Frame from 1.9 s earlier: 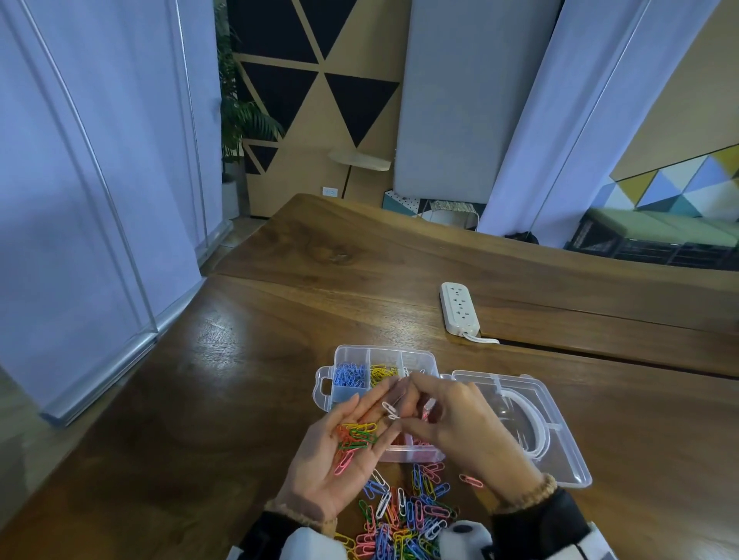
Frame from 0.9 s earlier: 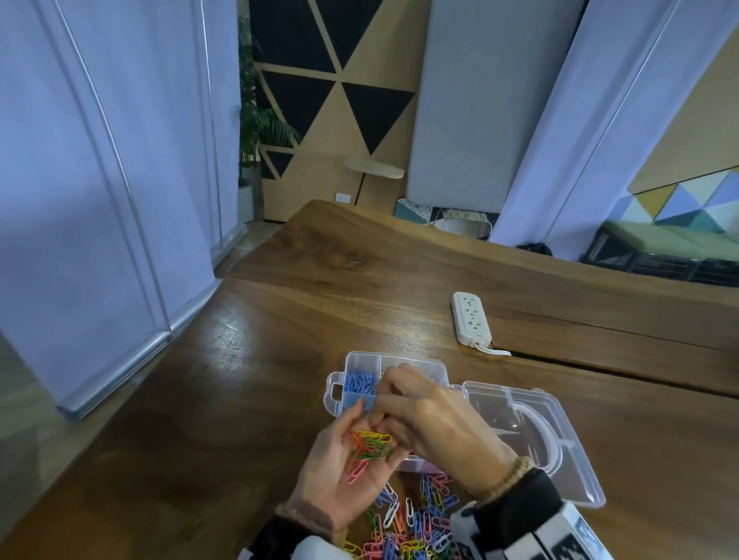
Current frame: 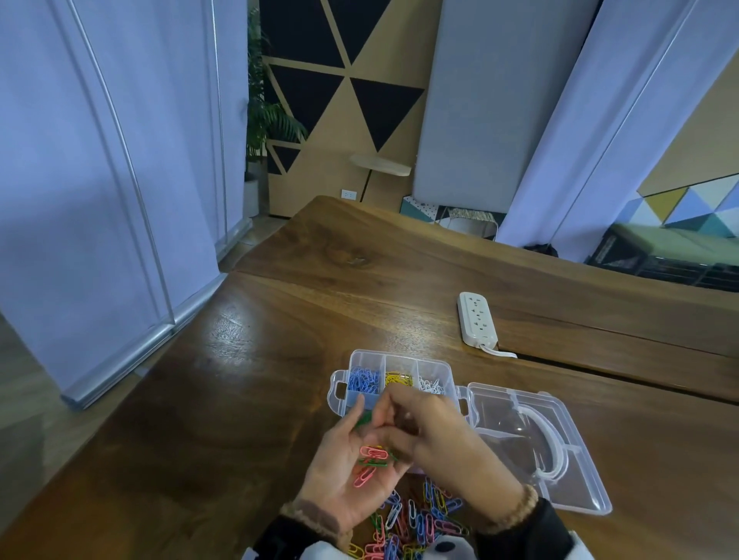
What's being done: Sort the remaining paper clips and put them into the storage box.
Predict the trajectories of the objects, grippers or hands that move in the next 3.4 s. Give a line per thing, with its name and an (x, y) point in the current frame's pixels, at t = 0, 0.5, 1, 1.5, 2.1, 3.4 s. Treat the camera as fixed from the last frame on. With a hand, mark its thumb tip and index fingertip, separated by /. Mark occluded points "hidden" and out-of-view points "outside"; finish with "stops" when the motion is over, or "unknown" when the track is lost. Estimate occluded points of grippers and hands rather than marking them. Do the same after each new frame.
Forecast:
small handful of yellow, green, orange and pink paper clips: (371, 462) (368, 468) (365, 477) (367, 467) (370, 454) (358, 437)
left hand: (368, 395)/(408, 416) (361, 389)/(416, 410) (360, 391)/(422, 415) (357, 389)/(421, 414) (361, 392)/(411, 413) (321, 380)/(397, 399)
right hand: (369, 435)/(373, 429) (373, 450)/(363, 448) (367, 466)/(358, 470) (367, 501)/(356, 486) (380, 408)/(374, 415) (392, 415)/(378, 411)

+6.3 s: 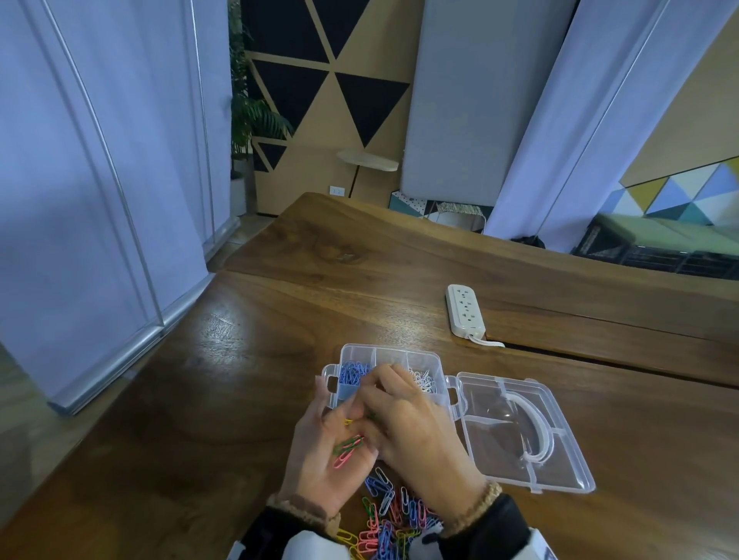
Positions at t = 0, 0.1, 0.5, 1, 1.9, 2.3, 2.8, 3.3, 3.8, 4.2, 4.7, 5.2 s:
small handful of yellow, green, orange and pink paper clips: hidden (347, 441) (336, 433) (341, 439) (327, 437) (304, 428) (305, 442) hidden hidden hidden hidden hidden
pile of mixed-color paper clips: (387, 522) (387, 522) (387, 522) (387, 522) (387, 522) (387, 522) (387, 522) (387, 522) (387, 522) (387, 522) outside outside
right hand: (355, 421)/(355, 421) (360, 387)/(360, 384) (401, 354)/(393, 356) (360, 411)/(350, 395) (359, 394)/(354, 388) (365, 395)/(357, 390) (314, 442)/(309, 448) (357, 423)/(348, 420) (440, 389)/(430, 392) (450, 457)/(429, 450) outside/(411, 462) (442, 508)/(435, 499)

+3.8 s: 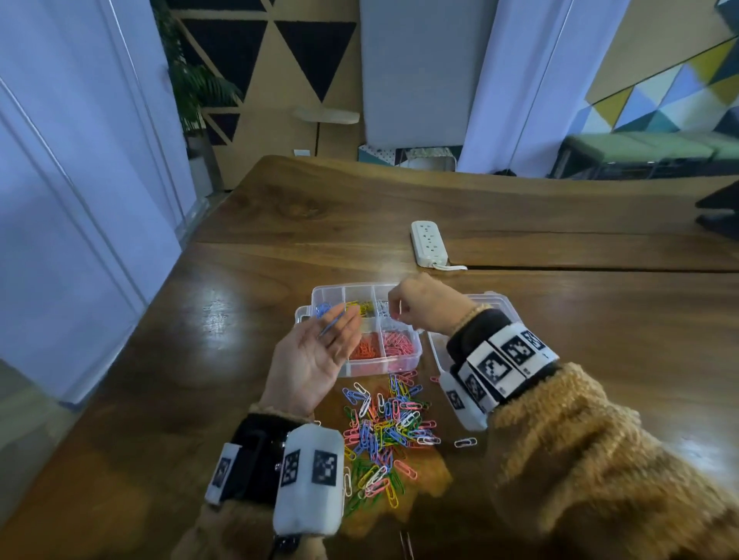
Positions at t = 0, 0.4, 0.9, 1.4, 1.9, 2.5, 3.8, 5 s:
handful of blue, white and other colored paper clips: hidden hidden hidden hidden (390, 382) (398, 348) (369, 359) (362, 360)
few pink paper clips: hidden hidden hidden hidden (404, 366) (407, 292) (374, 342) (377, 357)
left hand: (323, 316)/(346, 309) (343, 367)/(358, 358) (367, 469)/(358, 384) (366, 427)/(369, 410) (365, 379)/(382, 374) (367, 326)/(422, 333) (373, 327)/(407, 318) (363, 333)/(394, 333)
right hand: (399, 308)/(392, 313) (412, 360)/(395, 359) (421, 448)/(383, 374) (411, 403)/(406, 398) (397, 379)/(399, 369) (400, 303)/(401, 297) (372, 345)/(368, 341) (379, 345)/(372, 344)

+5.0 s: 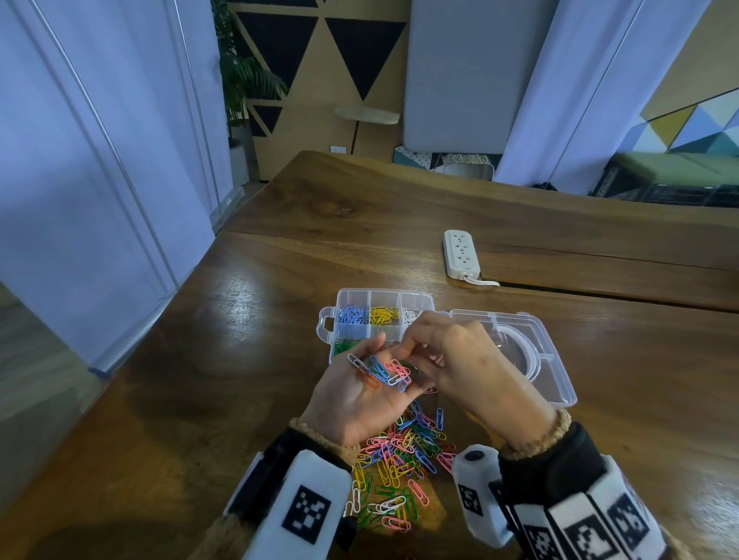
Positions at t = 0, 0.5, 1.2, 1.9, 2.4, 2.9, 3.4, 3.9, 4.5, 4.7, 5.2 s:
handful of blue, white and other colored paper clips: (383, 371) (374, 370) (392, 366) (384, 368) (368, 364) (351, 359) (365, 364) stops
few pink paper clips: (400, 371) (410, 367) (424, 363) (413, 360) hidden hidden hidden hidden hidden hidden hidden
few blue paper clips: hidden hidden hidden hidden hidden hidden (413, 335) (397, 352) (395, 372) (397, 370) (410, 333)
left hand: (387, 342)/(420, 348) (383, 336)/(422, 336) (396, 340)/(434, 342) (376, 338)/(415, 340) unknown
right hand: (403, 358)/(395, 356) (386, 353)/(390, 352) (431, 365)/(425, 358) (420, 356)/(419, 357) (420, 337)/(417, 335) (422, 311)/(410, 309) (418, 342)/(398, 333) (400, 358)/(406, 351) (394, 377)/(403, 368) (400, 377)/(406, 369) (415, 336)/(420, 335)

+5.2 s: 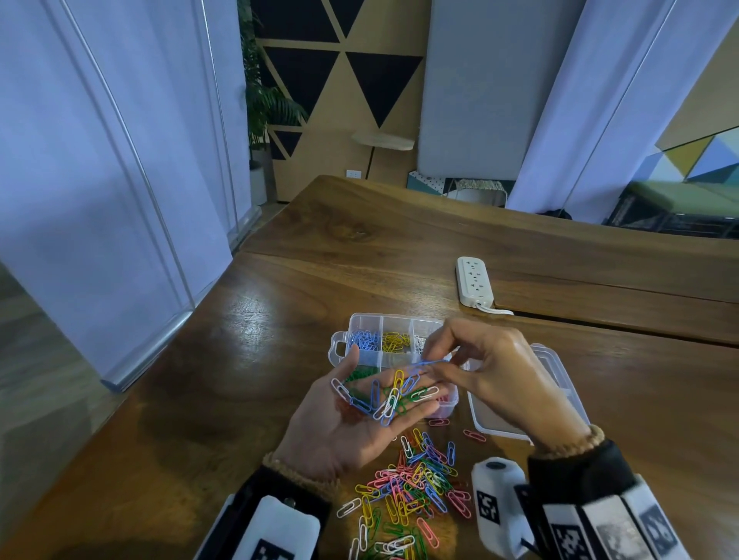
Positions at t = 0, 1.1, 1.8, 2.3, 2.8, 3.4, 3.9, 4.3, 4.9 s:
handful of blue, white and other colored paper clips: (380, 396) (381, 402) (376, 404) (350, 409) (330, 397) (359, 389) (363, 389) (355, 388) (364, 388)
few blue paper clips: (424, 365) (412, 389) (395, 392) (399, 331) (364, 339) hidden hidden hidden hidden
left hand: (369, 344)/(430, 377) (377, 350)/(423, 360) (376, 356)/(425, 372) (338, 365)/(396, 392) (322, 360)/(369, 378) (339, 337)/(393, 340) (345, 333)/(402, 346) (353, 339)/(409, 356) (363, 340)/(406, 339)
right hand: (428, 368)/(434, 368) (417, 395)/(417, 388) (404, 397)/(403, 392) (400, 343)/(410, 332) (377, 322)/(373, 329) (359, 376)/(350, 367) (378, 378)/(377, 370) (383, 403)/(388, 401) (371, 386)/(380, 378)

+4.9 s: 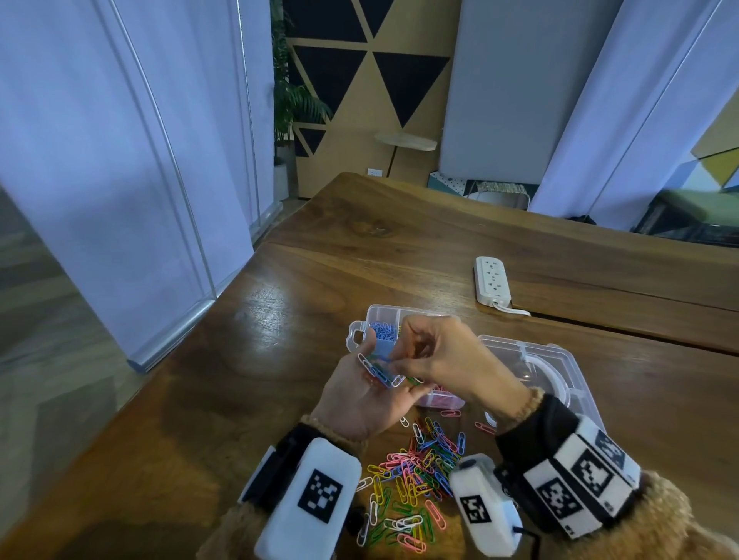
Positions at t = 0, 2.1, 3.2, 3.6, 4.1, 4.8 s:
left hand: (381, 327)/(422, 329) (351, 325)/(398, 348) (363, 332)/(416, 349) (379, 324)/(431, 346) (381, 325)/(432, 347) (366, 323)/(431, 341)
right hand: (387, 370)/(396, 362) (397, 319)/(389, 321) (414, 310)/(407, 312) (417, 353)/(409, 343) (427, 351)/(415, 339) (417, 360)/(410, 359)

